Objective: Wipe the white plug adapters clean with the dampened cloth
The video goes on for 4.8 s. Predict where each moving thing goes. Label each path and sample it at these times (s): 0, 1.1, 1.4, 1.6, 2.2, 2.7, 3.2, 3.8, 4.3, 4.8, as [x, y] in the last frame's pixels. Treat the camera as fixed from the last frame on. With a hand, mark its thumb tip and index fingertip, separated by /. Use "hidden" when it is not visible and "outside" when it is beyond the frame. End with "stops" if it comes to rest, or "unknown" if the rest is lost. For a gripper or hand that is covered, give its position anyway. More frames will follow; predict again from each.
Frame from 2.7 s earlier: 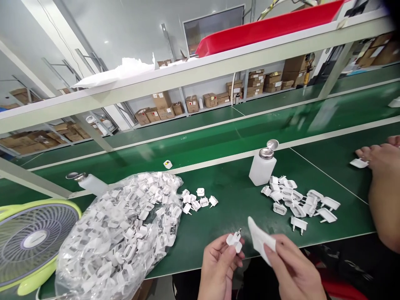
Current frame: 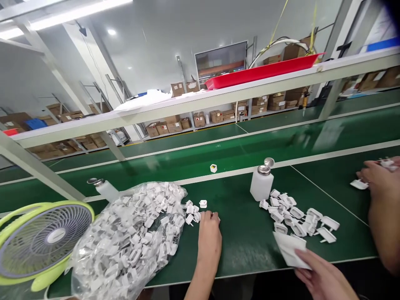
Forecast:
white wiping cloth: [291, 249] [268, 170] [230, 238] [233, 249] [233, 242] [245, 256] [257, 249] [242, 250] [252, 262] [303, 273]
white plug adapter: [212, 215] [225, 245] [225, 243] [225, 245] [230, 249] [233, 248] [229, 245] [233, 254] [237, 253] [241, 253]
left hand: [214, 220]/[220, 218] [219, 252]/[228, 236] [217, 254]/[229, 239] [217, 253]/[229, 238] [231, 257]/[233, 246] [234, 261]/[232, 242] [226, 248]/[231, 250] [233, 255]/[239, 264] [241, 256]/[251, 268] [231, 250]/[250, 260]
right hand: [288, 247]/[291, 248] [270, 182]/[262, 175] [239, 246]/[226, 240] [238, 259]/[224, 251] [237, 246]/[235, 256] [242, 251]/[241, 254] [260, 266]/[252, 251] [251, 277]/[236, 252] [266, 282]/[246, 271] [307, 280]/[304, 269]

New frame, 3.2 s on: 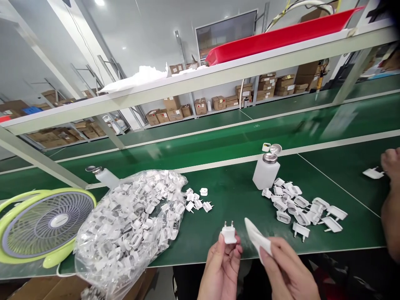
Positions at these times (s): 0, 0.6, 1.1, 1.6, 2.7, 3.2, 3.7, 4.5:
white wiping cloth: [258, 238] [242, 240] [252, 251] [302, 260] [299, 255] hidden hidden [271, 156]
white plug adapter: [229, 234] [233, 244] [237, 244] [240, 243] [264, 250] hidden hidden hidden
white plug adapter: [207, 207] [207, 207] [207, 207] [207, 207] [207, 207] [207, 207] [208, 206] [244, 233]
left hand: [226, 236]/[231, 238] [233, 245]/[238, 252] [241, 244]/[250, 256] [230, 238]/[250, 248] [273, 260]/[261, 237] [302, 197]/[292, 181] [208, 208]/[211, 201] [242, 239]/[245, 223]
right hand: [260, 254]/[252, 240] [250, 265]/[237, 242] [266, 271]/[246, 259] [307, 267]/[303, 256] [304, 250]/[294, 243] unknown

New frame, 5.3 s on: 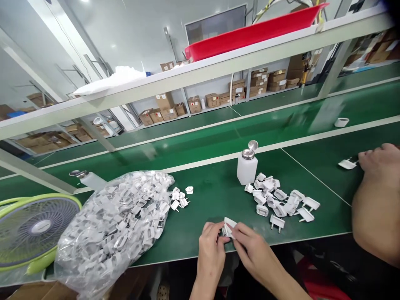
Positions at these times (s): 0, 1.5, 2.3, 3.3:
white wiping cloth: [230, 226] [242, 245] [237, 244] [247, 254]
white plug adapter: [226, 231] [224, 227] [229, 247] [223, 234]
left hand: [219, 238]/[229, 225] [223, 233]/[224, 225] [238, 253]/[243, 257] [226, 235]/[226, 230]
right hand: [236, 237]/[224, 234] [245, 239]/[243, 246] [244, 261]/[228, 246] [250, 259]/[242, 246]

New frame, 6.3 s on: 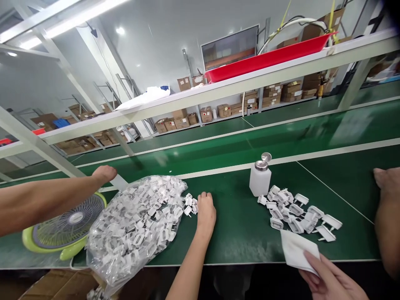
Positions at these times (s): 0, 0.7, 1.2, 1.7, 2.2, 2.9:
white wiping cloth: [300, 251] [300, 255] [294, 255] [250, 237] [245, 231] [251, 242]
white plug adapter: [204, 196] [238, 227] [237, 229] [242, 233] [240, 232] [242, 235]
left hand: [217, 200]/[214, 196] [241, 234]/[235, 219] [236, 239]/[242, 230] [237, 242]/[243, 232] [231, 243]/[244, 234] [236, 241]/[248, 231]
right hand: [302, 256]/[307, 250] [302, 255]/[303, 251] [297, 258]/[299, 258] [254, 244]/[248, 246] [250, 238]/[244, 244] [251, 259]/[241, 240]

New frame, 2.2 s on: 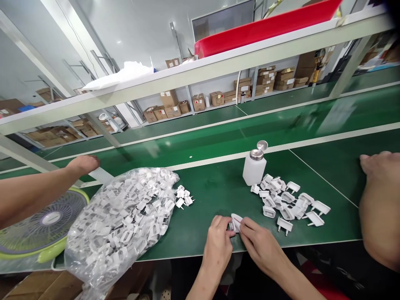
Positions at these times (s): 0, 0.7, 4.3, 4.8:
white wiping cloth: [238, 221] [244, 232] hidden hidden
white plug adapter: [233, 225] [234, 225] [251, 260] [252, 251]
left hand: [223, 234]/[236, 224] [229, 232]/[241, 221] [260, 267]/[255, 247] [255, 263]/[255, 244]
right hand: [243, 228]/[236, 234] [243, 248]/[234, 230] unknown

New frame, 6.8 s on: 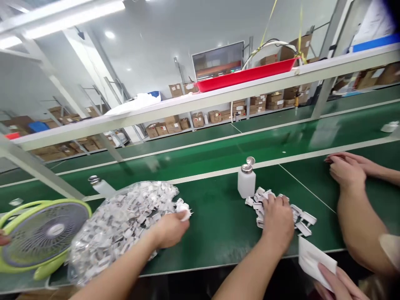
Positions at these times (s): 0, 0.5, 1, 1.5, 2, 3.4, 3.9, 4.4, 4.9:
white wiping cloth: hidden [276, 242] [271, 223] [266, 207] [247, 167] [260, 218] [239, 246] [239, 245] [237, 234]
white plug adapter: hidden hidden [187, 214] [206, 223] [234, 236] [233, 241] stops
left hand: [303, 210]/[297, 199] [255, 221]/[250, 209] [200, 224]/[200, 213] [201, 227]/[209, 220] [230, 240]/[239, 230] [230, 246]/[233, 234] [223, 249]/[234, 237] stops

